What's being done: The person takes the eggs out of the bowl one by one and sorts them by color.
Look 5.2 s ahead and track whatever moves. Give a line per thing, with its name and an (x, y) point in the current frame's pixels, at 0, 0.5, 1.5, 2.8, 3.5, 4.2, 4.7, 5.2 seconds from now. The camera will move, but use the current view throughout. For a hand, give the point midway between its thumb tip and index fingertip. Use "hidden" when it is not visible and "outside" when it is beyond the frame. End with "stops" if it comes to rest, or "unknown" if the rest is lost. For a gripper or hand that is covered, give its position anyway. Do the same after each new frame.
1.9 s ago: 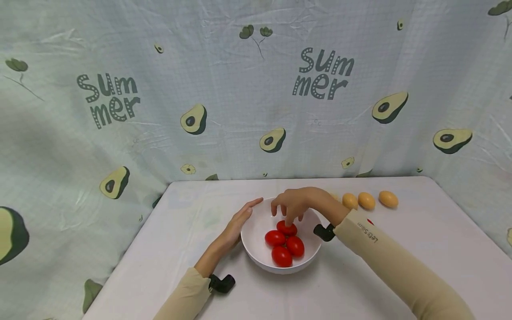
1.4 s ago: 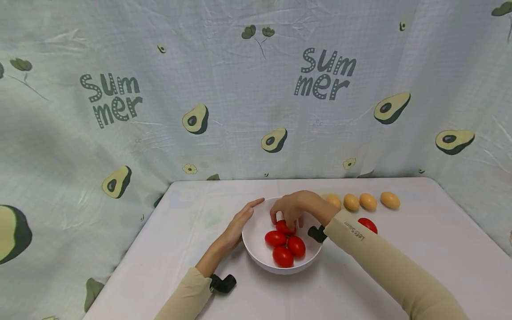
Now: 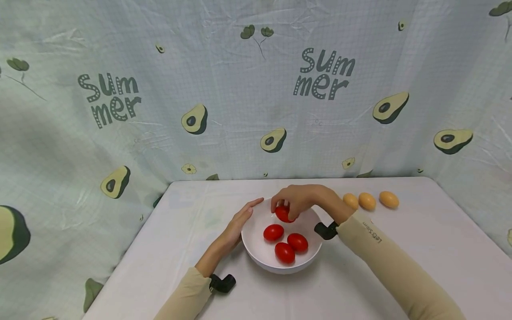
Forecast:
red egg: (284, 213) (297, 205) (367, 201) (387, 222) stops
right hand: (278, 218) (290, 210) (357, 203) (378, 221) (379, 221) (381, 220) (373, 205) (365, 198)

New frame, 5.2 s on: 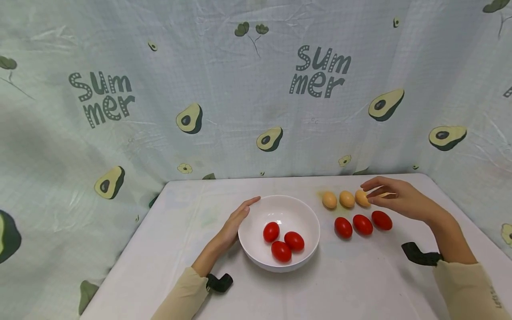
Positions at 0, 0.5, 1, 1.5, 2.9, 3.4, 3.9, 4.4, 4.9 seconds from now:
right hand: (361, 196) (343, 198) (328, 201) (311, 201) (258, 211) (261, 230) (267, 240) (268, 240) (272, 233)

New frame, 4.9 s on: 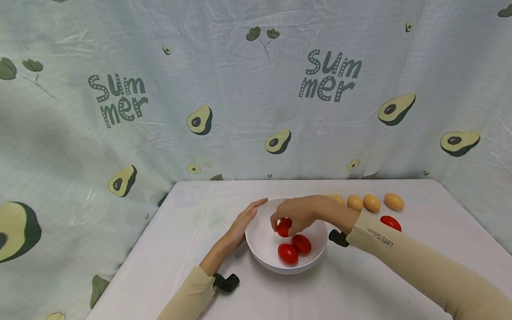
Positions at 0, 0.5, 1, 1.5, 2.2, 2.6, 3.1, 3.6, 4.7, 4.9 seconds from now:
red egg: (284, 228) (292, 221) (303, 209) (320, 198) (364, 191) (391, 191) (417, 201) (417, 221) (415, 227) (415, 226)
right hand: (279, 235) (286, 230) (294, 215) (313, 201) (355, 189) (383, 187) (408, 194) (409, 213) (407, 222) (408, 222)

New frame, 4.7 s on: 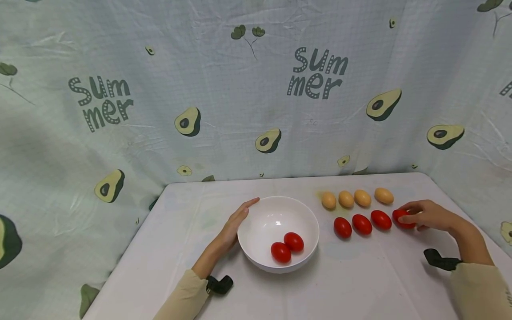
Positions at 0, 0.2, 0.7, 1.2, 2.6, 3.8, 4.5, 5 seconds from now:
red egg: (294, 242) (294, 242) (294, 242) (294, 242) (294, 242) (294, 242) (291, 237) (285, 228)
right hand: (396, 215) (397, 215) (397, 214) (392, 202) (301, 209) (281, 237) (280, 239) (274, 235)

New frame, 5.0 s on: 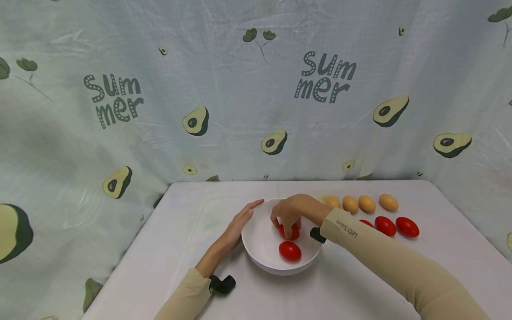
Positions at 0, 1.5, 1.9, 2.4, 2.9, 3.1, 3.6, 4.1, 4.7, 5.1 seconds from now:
red egg: (289, 230) (292, 223) (291, 213) (298, 203) (314, 200) (322, 199) (339, 206) (355, 208) (367, 208) (371, 209)
right hand: (278, 236) (284, 227) (284, 218) (290, 207) (305, 203) (313, 202) (329, 208) (345, 209) (356, 209) (359, 209)

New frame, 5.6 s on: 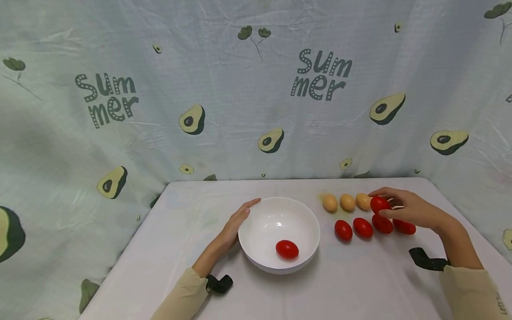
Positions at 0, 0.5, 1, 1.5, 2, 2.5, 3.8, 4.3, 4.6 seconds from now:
red egg: (381, 206) (392, 205) (405, 206) (417, 207) (422, 212) (425, 217) (426, 221) stops
right hand: (370, 205) (383, 204) (396, 203) (407, 204) (415, 208) (417, 214) (416, 218) (416, 215) (416, 213)

